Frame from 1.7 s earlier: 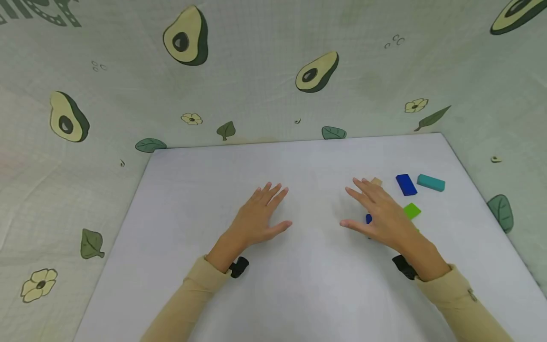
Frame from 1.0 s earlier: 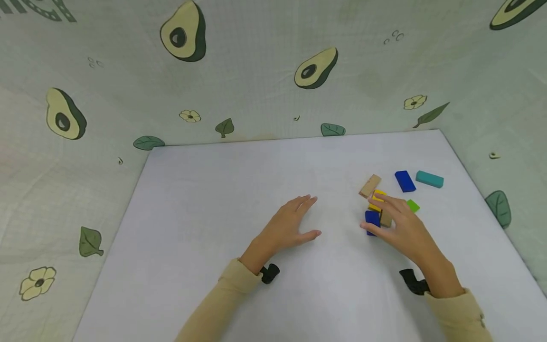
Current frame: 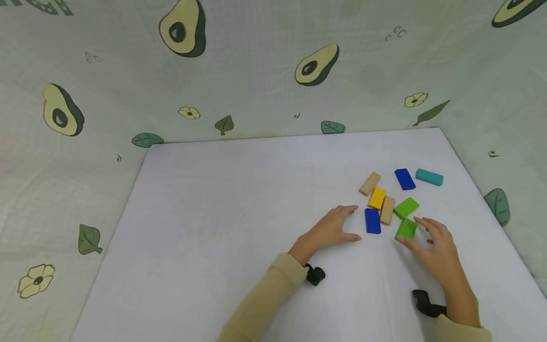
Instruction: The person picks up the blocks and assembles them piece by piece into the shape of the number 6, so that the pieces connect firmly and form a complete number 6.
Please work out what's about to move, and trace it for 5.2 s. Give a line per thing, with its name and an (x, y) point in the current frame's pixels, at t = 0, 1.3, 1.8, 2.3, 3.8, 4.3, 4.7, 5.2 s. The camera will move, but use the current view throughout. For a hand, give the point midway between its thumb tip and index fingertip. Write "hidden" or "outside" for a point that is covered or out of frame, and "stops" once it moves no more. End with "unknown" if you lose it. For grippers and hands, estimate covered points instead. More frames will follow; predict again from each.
blue block: (373, 220) (372, 220) (369, 219) (350, 213) (283, 200) (271, 197) (267, 190) (266, 182)
green block: (407, 230) (406, 231) (407, 231) (394, 227) (329, 196) (308, 186) (294, 180) (286, 167)
left hand: (364, 225) (376, 222) (372, 221) (353, 215) (283, 199) (270, 194) (266, 187) (265, 177)
right hand: (413, 230) (413, 236) (414, 234) (401, 232) (334, 198) (313, 188) (298, 181) (288, 168)

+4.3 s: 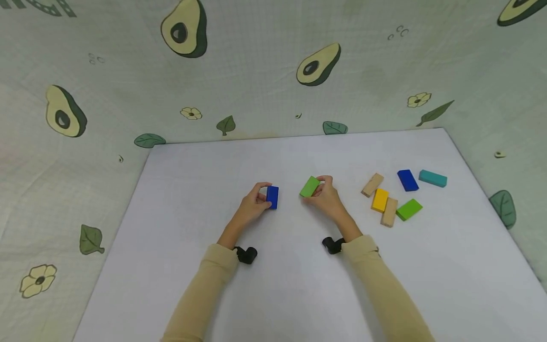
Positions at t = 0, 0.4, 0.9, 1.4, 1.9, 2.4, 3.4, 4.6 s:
blue block: (272, 198) (268, 191) (267, 183) stops
green block: (309, 187) (296, 181) (288, 168) (282, 165) stops
left hand: (272, 195) (268, 188) (266, 178) (267, 176) (266, 179) stops
right hand: (314, 189) (299, 182) (290, 169) (286, 164) (289, 162) (286, 162) (286, 161) (331, 178)

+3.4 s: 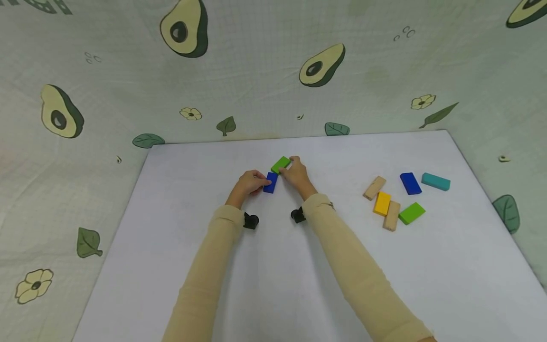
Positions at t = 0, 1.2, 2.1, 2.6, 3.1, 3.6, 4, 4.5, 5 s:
plain wooden block: (391, 216) (391, 216) (391, 216) (391, 216) (390, 215) (390, 214) (389, 214) (387, 207) (347, 201)
right hand: (287, 163) (334, 181) (393, 191) (399, 208) (400, 215) (400, 216) (398, 215) (397, 209) (354, 202)

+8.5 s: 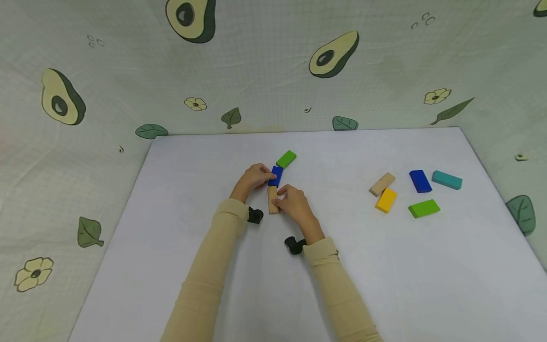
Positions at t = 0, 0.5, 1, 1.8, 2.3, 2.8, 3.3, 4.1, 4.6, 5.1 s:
left hand: (272, 176) (273, 177) (273, 176) (273, 176) (273, 176) (273, 176) (271, 178) (269, 199) stops
right hand: (277, 198) (280, 196) (288, 196) (327, 190) (363, 187) (391, 189) (394, 196) (395, 200) (395, 203) (393, 205)

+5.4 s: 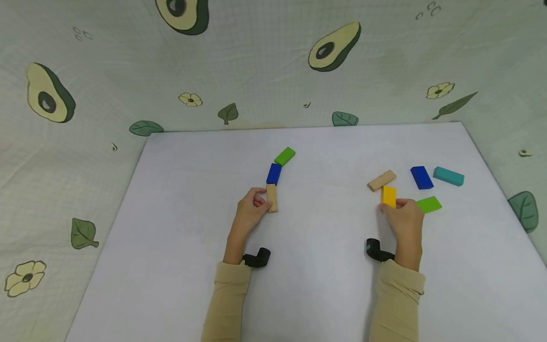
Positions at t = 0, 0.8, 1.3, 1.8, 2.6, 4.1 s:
yellow block: (389, 197) (371, 191) (332, 193) (307, 206) (288, 221) (279, 225)
right hand: (396, 205) (380, 197) (340, 201) (314, 214) (294, 230) (287, 227)

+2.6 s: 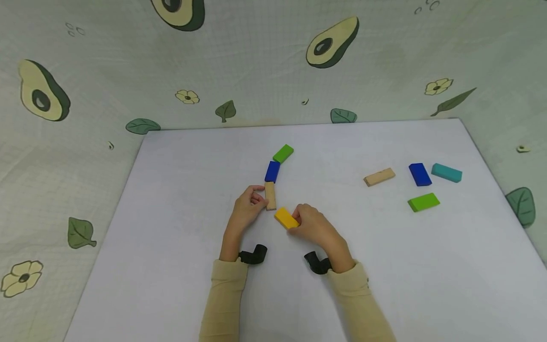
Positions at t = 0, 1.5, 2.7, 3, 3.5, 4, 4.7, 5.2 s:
right hand: (292, 228) (286, 225) (286, 224) (286, 224) (293, 215) (331, 194) (400, 186) (424, 190)

